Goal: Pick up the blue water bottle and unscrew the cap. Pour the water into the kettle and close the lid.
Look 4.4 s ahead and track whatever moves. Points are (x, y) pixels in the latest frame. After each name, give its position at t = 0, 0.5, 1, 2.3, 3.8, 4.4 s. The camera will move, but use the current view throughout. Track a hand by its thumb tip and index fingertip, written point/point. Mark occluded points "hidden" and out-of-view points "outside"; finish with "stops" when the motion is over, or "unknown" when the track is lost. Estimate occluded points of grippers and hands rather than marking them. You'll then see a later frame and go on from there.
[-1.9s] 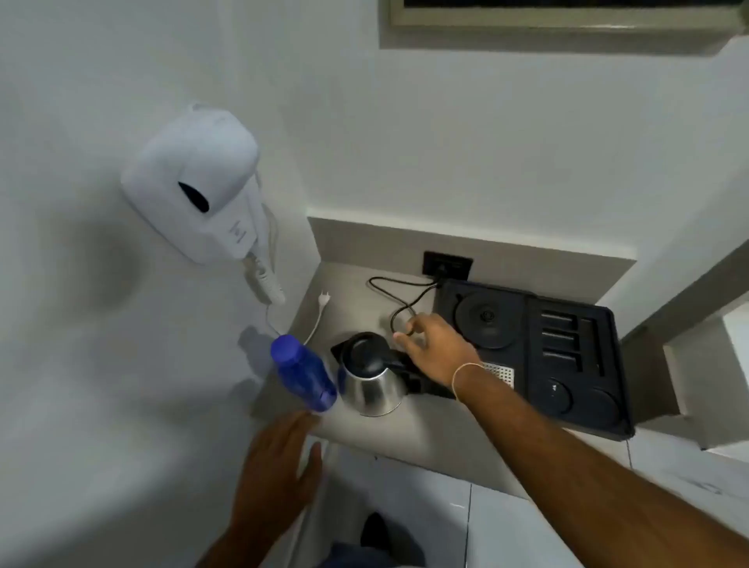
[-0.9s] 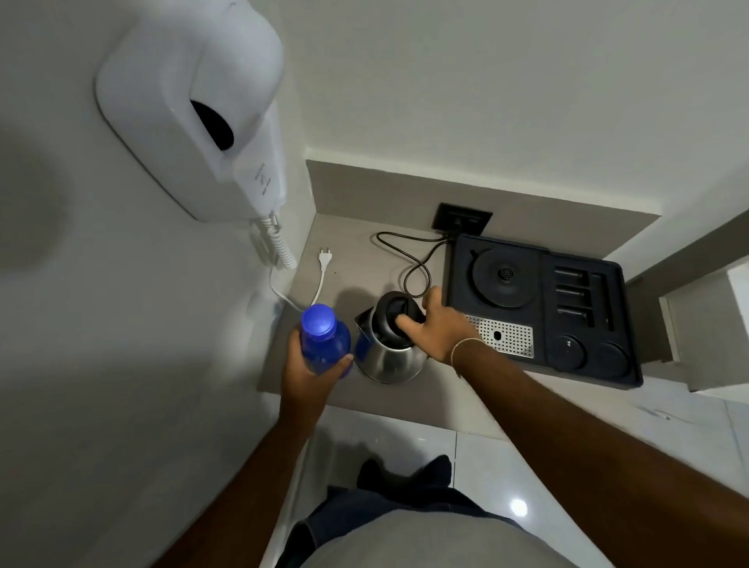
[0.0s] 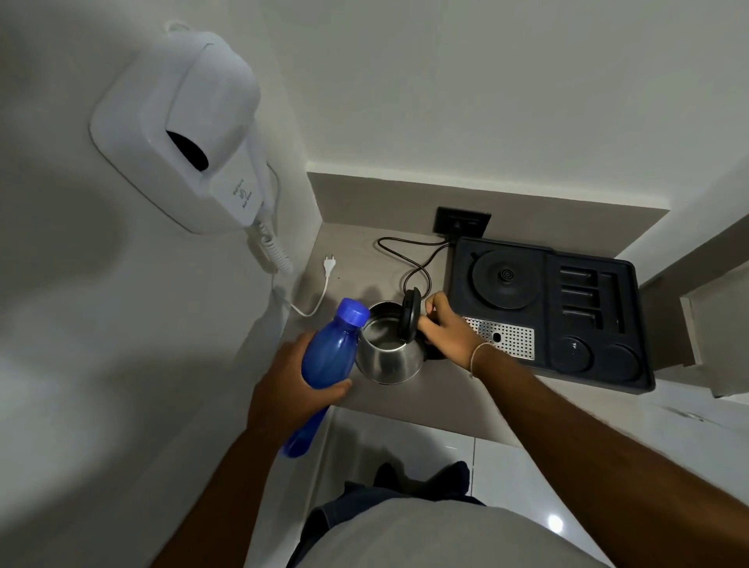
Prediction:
blue water bottle: (325, 369) (325, 363) (326, 354) (324, 355) (329, 375) (331, 373)
blue bottle cap: (352, 313) (317, 335) (309, 331) hidden hidden hidden
left hand: (351, 387)/(321, 334) (353, 385)/(322, 342) (345, 382)/(291, 318) (349, 383)/(322, 350) (350, 399)/(334, 342) (351, 395)/(335, 343)

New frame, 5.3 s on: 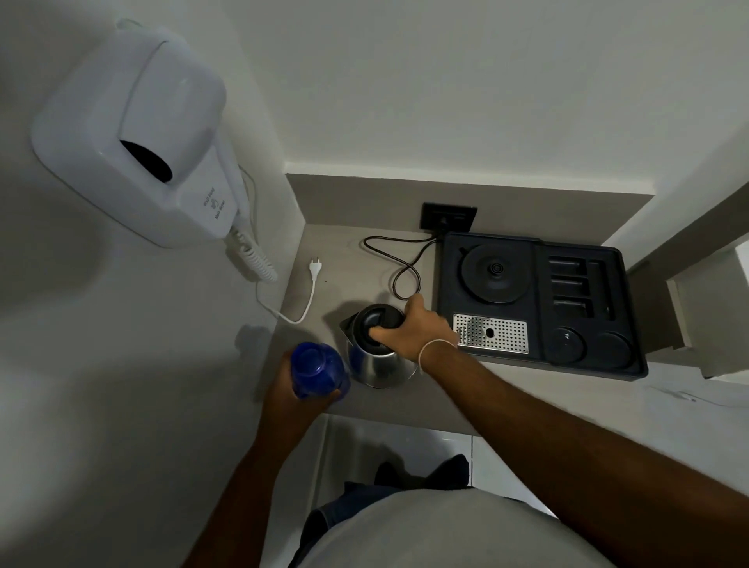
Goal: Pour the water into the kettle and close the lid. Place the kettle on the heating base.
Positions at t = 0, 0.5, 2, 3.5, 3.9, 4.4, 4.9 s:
blue water bottle: (317, 372) (324, 346) stops
steel kettle with black lid: (380, 348) (380, 346) (413, 328) (513, 252) stops
left hand: (341, 396)/(316, 355) (317, 412)/(306, 388) (362, 327)/(356, 266) (435, 273)/(446, 227) (441, 280)/(454, 234) (441, 272)/(459, 229) (438, 280)/(456, 235)
right hand: (364, 331)/(400, 316) (370, 331)/(404, 317) (466, 303)/(469, 334) (560, 216)/(576, 231) (572, 222)/(573, 238) (584, 223)/(563, 234) (578, 220)/(563, 237)

